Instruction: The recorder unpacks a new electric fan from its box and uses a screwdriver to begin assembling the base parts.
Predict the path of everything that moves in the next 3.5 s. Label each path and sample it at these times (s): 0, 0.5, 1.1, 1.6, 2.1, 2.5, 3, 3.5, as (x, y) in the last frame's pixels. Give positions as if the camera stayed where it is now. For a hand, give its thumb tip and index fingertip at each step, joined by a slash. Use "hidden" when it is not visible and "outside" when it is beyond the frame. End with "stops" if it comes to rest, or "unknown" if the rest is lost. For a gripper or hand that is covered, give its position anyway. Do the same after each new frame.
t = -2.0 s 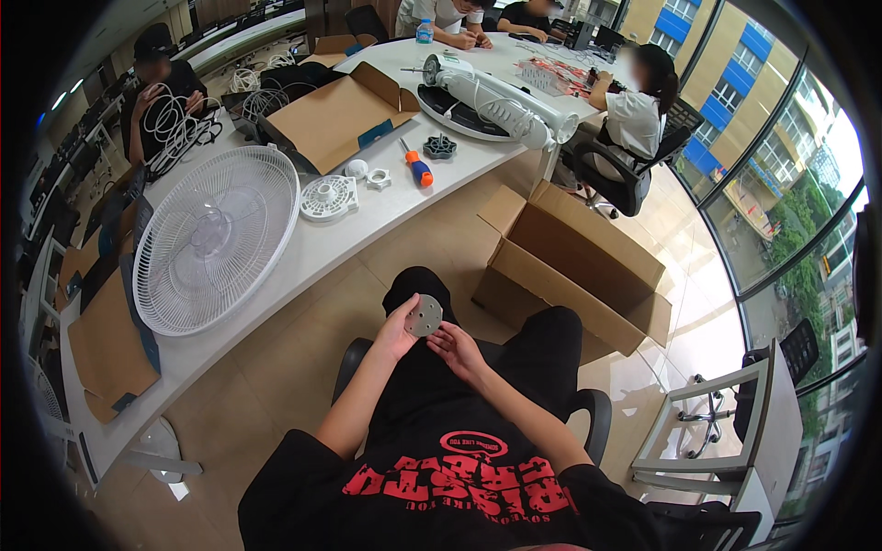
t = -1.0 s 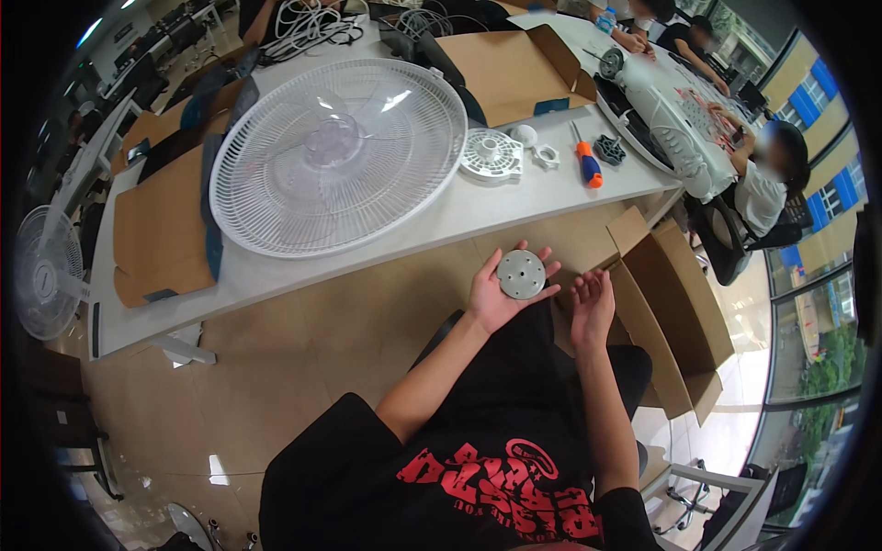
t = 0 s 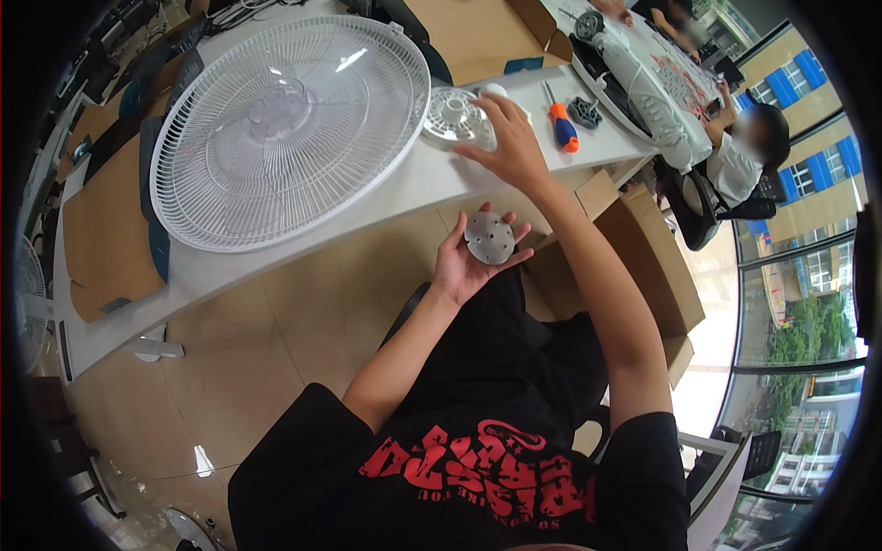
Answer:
round metal plate with holes: (489, 237) (493, 242) (490, 260) (476, 264) (488, 283) (501, 276) (508, 265) (507, 273)
white round slotted motor cover: (453, 116) (488, 128) (482, 139) (470, 128) stops
white fan stand tube: (666, 94) (666, 94) (666, 94) (666, 94) (666, 94) (690, 117) (778, 191) (634, 354)
left hand: (461, 211)/(491, 203) (468, 213)/(499, 207) (480, 232)/(502, 236) (462, 239)/(486, 240) (484, 258)/(504, 263) (496, 251)/(516, 258) (489, 234)/(522, 237) (505, 260)/(514, 236)
right hand: (459, 145)/(472, 103) (482, 161)/(501, 121) (473, 170)/(492, 131) (638, 140)/(645, 137) (671, 150)/(704, 137) (685, 166)/(715, 157) (806, 258)/(811, 243) (590, 366)/(648, 303)

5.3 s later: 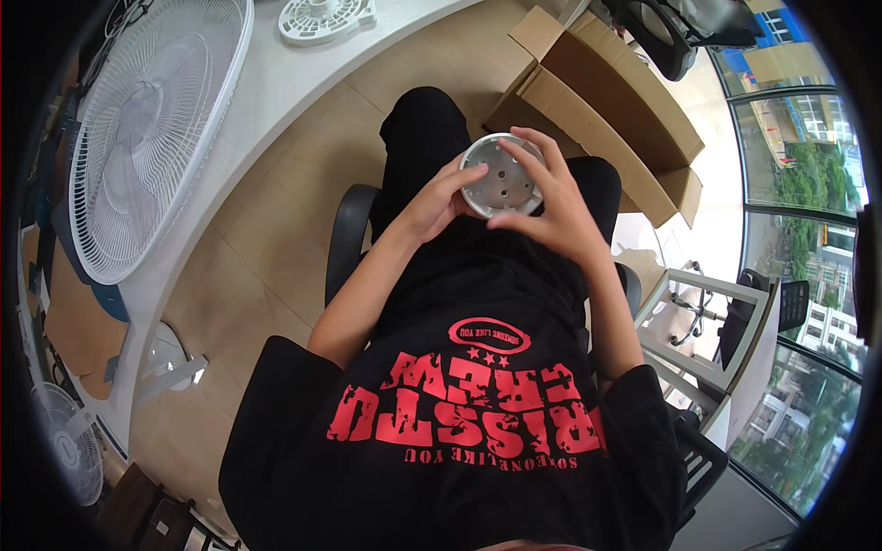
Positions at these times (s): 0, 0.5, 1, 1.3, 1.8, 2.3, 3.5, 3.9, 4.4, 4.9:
round metal plate with holes: (502, 179) (531, 180) (537, 184) (525, 186) (508, 190) (492, 186) stops
white fan stand tube: (502, 179) (536, 174) (545, 174) (529, 180) (508, 188) (487, 188) stops
left hand: (481, 160)/(497, 149) (524, 162)/(531, 156) (531, 167)/(537, 162) (516, 163)/(525, 161) (499, 174)/(506, 163) (489, 186)/(488, 161) stops
right hand: (491, 220)/(502, 143) (539, 191)/(547, 165) (545, 189)/(559, 176) (531, 185)/(551, 154) (524, 171)/(519, 155) (505, 178)/(502, 150) outside outside outside outside

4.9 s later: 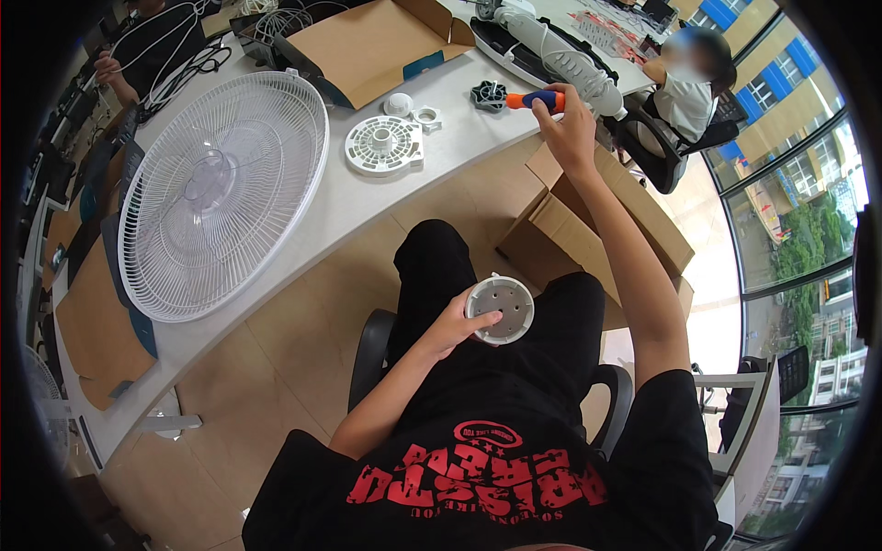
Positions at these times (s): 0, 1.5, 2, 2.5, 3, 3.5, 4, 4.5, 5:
orange and blue screwdriver: (532, 101) (534, 106) (546, 109) (558, 112) (603, 251) (558, 299) (552, 303) (551, 309) (521, 313)
black star-shaped knob: (488, 95) (458, 115) (461, 118) (461, 118) (461, 118) (461, 118) (461, 118) (461, 118) hidden
left hand: (500, 314)/(501, 288) (500, 315)/(500, 288) (500, 313)/(499, 286) (488, 296)/(496, 284) (470, 280)/(497, 281) (473, 287)/(498, 279) (475, 290)/(499, 279) (479, 298)/(496, 274) (478, 296)/(497, 273)

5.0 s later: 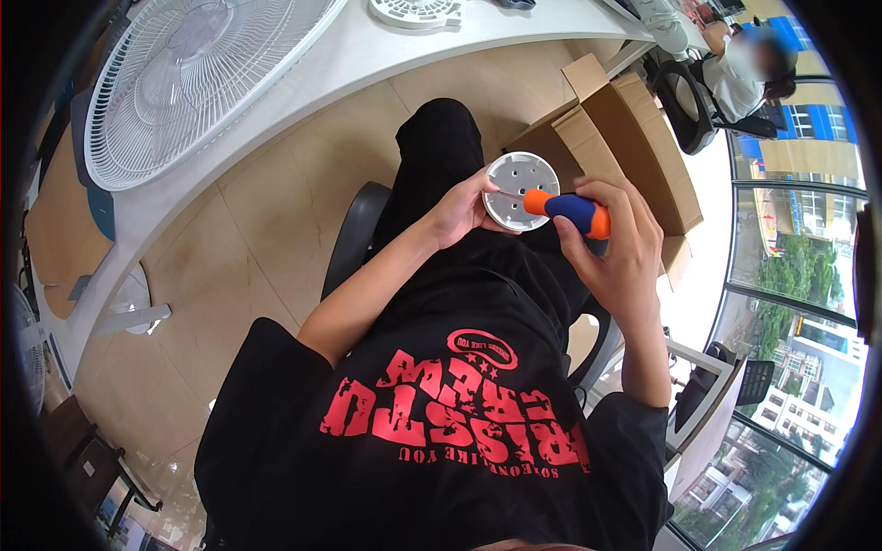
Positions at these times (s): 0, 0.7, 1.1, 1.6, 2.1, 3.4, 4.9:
orange and blue screwdriver: (558, 208) (554, 200) (541, 194) (536, 183) (545, 176) (552, 175) (556, 174)
right hand: (561, 216)/(584, 191) (549, 209)/(563, 182) (528, 210)/(539, 165) (525, 204)/(539, 157) (543, 195)/(547, 164) (535, 180)/(558, 163) (547, 173)/(565, 143)

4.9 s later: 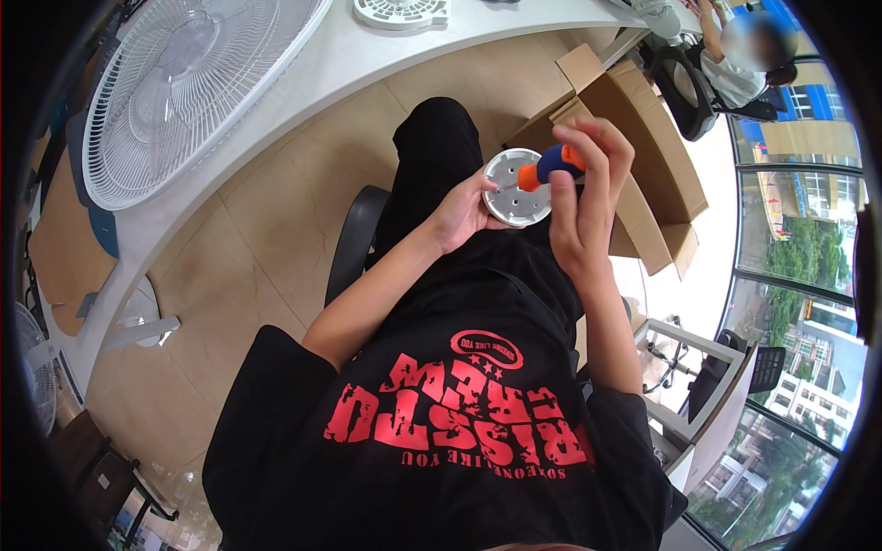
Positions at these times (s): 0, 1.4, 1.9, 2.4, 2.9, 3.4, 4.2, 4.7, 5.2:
white fan stand tube: (517, 189) (513, 187) (495, 199) (494, 190) (503, 194) (530, 176) (582, 208) hidden hidden
orange and blue screwdriver: (549, 168) (540, 172) (527, 186) (538, 173) (525, 176) (570, 173) (617, 199) (588, 181) (528, 184)
left hand: (495, 180)/(517, 167) (490, 168)/(517, 169) (488, 174)/(516, 175) (486, 168)/(514, 170) (490, 169)/(516, 172) (517, 165)/(541, 168) (562, 180)/(576, 189) unknown
right hand: (540, 167)/(556, 136) (518, 176)/(534, 145) (504, 186)/(522, 168) (501, 194)/(511, 168) (495, 195)/(508, 178) (542, 196)/(556, 176) (594, 196)/(624, 181) (555, 193)/(579, 173) (508, 196)/(520, 168)

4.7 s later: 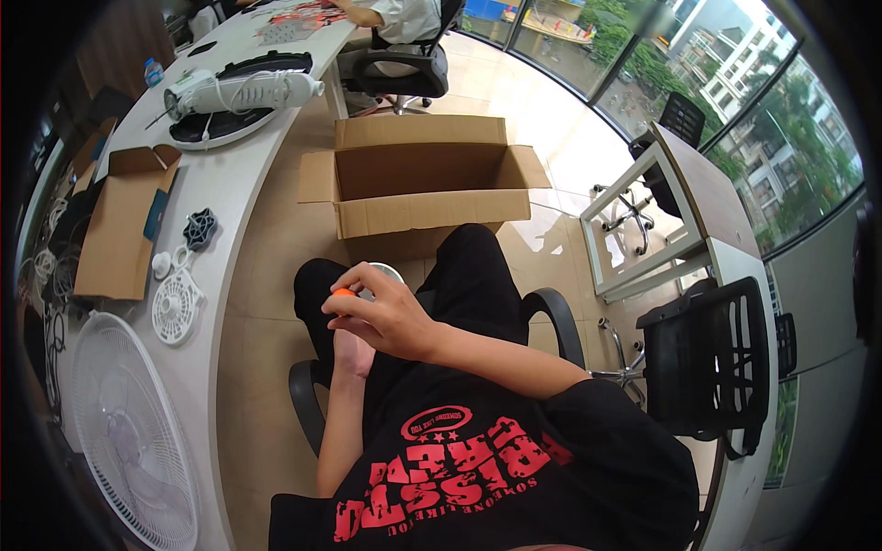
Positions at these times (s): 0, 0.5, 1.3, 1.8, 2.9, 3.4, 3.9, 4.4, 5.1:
orange and blue screwdriver: (343, 296) (317, 349) (303, 375) (306, 378) (204, 203) (197, 213) (206, 209) (303, 282) (200, 254)
right hand: (340, 326)/(328, 307) (322, 362)/(298, 354) (309, 389)/(282, 376) (317, 384)/(286, 382) (210, 199)/(198, 173) (201, 211)/(189, 188) (213, 202)/(203, 174) (315, 268)/(300, 233) (207, 245)/(206, 213)

